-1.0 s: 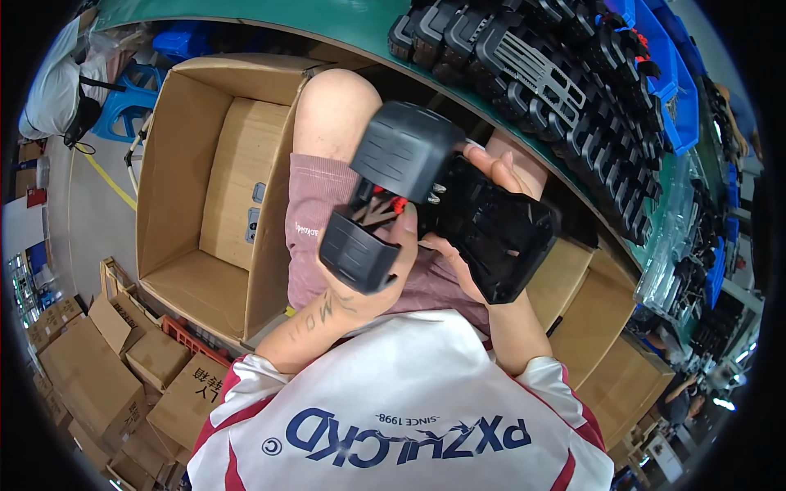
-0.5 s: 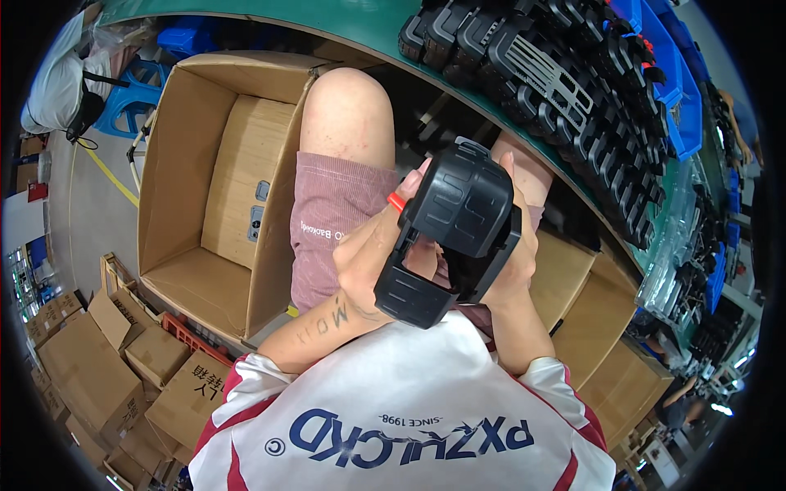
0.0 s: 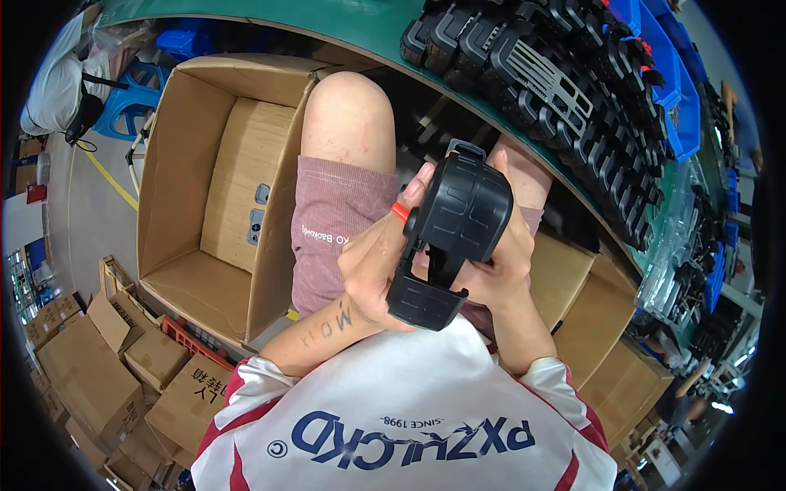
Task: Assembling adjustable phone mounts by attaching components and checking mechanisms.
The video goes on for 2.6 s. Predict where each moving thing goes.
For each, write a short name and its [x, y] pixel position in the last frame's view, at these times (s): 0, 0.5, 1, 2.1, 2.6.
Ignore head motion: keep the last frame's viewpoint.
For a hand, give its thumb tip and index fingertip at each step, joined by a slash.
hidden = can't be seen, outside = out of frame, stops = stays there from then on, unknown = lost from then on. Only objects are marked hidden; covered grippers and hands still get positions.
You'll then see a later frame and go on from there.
black phone mount body with corner clamps: [445, 233] [440, 231] [416, 210] [430, 189] [468, 228]
black plastic cover plate: [470, 245] [443, 231] [417, 218] [430, 209] hidden
left hand: [423, 244]/[418, 191] [436, 251]/[417, 191] [403, 222]/[402, 172] [424, 212]/[420, 170] [446, 232]/[443, 211]
right hand: [437, 241]/[451, 177] [430, 240]/[439, 181] [438, 232]/[457, 233] [442, 227]/[453, 197] [458, 235]/[478, 194]

